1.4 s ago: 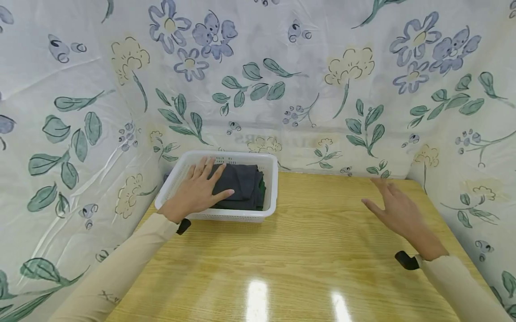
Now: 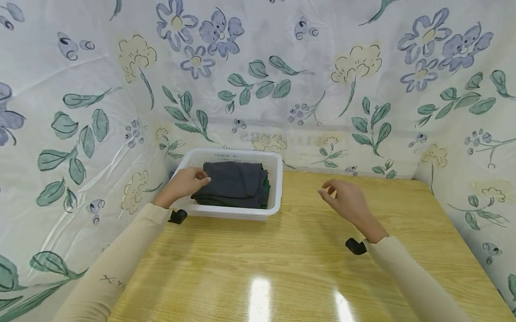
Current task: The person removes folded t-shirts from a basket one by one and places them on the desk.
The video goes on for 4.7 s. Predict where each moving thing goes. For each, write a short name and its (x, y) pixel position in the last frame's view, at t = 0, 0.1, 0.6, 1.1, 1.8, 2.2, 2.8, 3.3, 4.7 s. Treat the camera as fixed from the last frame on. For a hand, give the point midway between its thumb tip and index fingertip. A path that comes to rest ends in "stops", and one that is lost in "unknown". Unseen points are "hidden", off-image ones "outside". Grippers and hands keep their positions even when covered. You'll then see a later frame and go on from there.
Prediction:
left hand: (198, 179) (197, 178) (192, 178) (190, 176) (189, 178) (188, 177) (188, 177) (191, 182) (195, 174)
right hand: (307, 190) (303, 190) (287, 187) (273, 184) (252, 183) (241, 183) (240, 192) (239, 177) (231, 177)

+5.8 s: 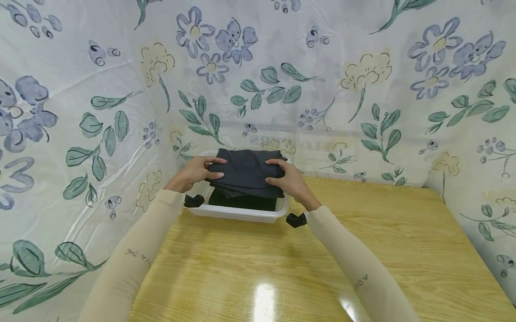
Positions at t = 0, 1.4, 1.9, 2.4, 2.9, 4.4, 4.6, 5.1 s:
folded dark gray t-shirt: (248, 173) (275, 168) (287, 169) (297, 170) (310, 173) (343, 187) (344, 189) (341, 194)
left hand: (213, 168) (238, 165) (249, 166) (260, 167) (272, 171) (306, 183) (307, 184) (307, 188)
right hand: (253, 170) (282, 169) (294, 170) (305, 171) (318, 175) (348, 189) (348, 190) (345, 194)

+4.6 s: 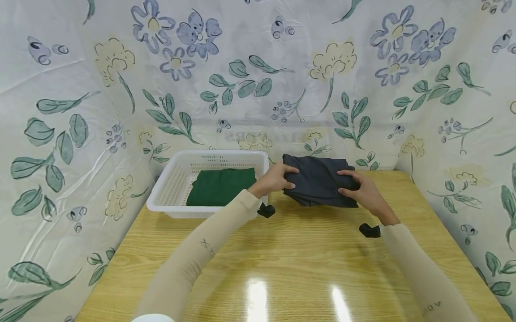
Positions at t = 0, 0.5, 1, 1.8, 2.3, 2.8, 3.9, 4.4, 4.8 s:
folded dark gray t-shirt: (318, 180) (317, 185) (317, 188) (315, 192) stops
left hand: (284, 178) (284, 182) (284, 184) (280, 191) (280, 194) (287, 181) (265, 170) (244, 171) (234, 171)
right hand: (323, 181) (321, 184) (320, 186) (318, 190) (319, 191) (325, 183) (294, 174) (280, 173) (266, 174)

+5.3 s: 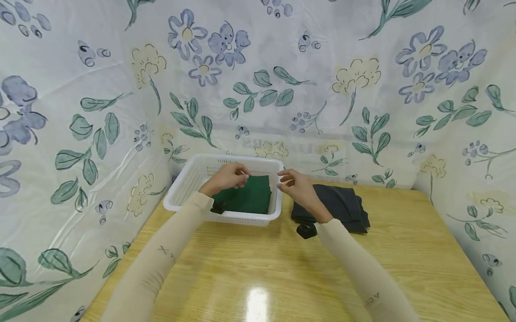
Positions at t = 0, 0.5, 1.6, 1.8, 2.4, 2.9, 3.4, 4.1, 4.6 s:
left hand: (236, 175) (222, 175) (210, 182) (209, 183) (209, 185) (209, 186) (209, 186) (210, 182) (209, 182)
right hand: (265, 179) (249, 180) (238, 190) (239, 189) (240, 188) (243, 182) (241, 184) (239, 186) (238, 186)

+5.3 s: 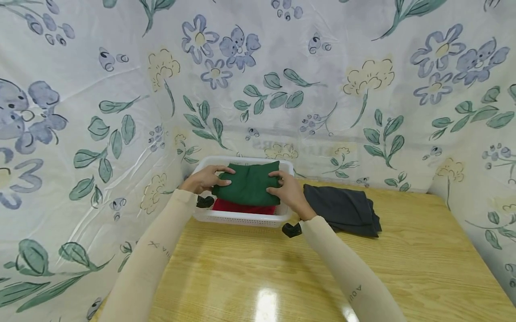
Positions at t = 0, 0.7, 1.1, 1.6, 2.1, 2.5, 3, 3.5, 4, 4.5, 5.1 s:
folded green t-shirt: (248, 184) (255, 181) (260, 178) (268, 178) (279, 178) (290, 178) (303, 179) (315, 183) (330, 187) (345, 191) (369, 197)
left hand: (221, 176) (225, 174) (231, 171) (237, 171) (248, 172) (258, 172) (271, 173) (282, 178) (296, 181) (312, 185) (336, 192)
right hand: (255, 182) (262, 179) (268, 177) (276, 177) (288, 178) (299, 178) (313, 181) (324, 185) (339, 189) (355, 194) (380, 199)

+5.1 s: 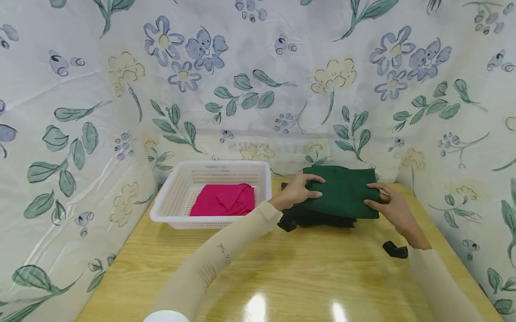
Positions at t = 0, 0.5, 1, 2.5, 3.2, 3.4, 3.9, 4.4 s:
folded green t-shirt: (341, 191) (358, 195) (370, 197) (380, 207) stops
left hand: (310, 188) (327, 192) (340, 195) (346, 204) (338, 200) (332, 194) (313, 185) (295, 182)
right hand: (351, 192) (367, 196) (379, 196) (388, 205) (388, 200) (384, 195) (354, 183) (331, 179)

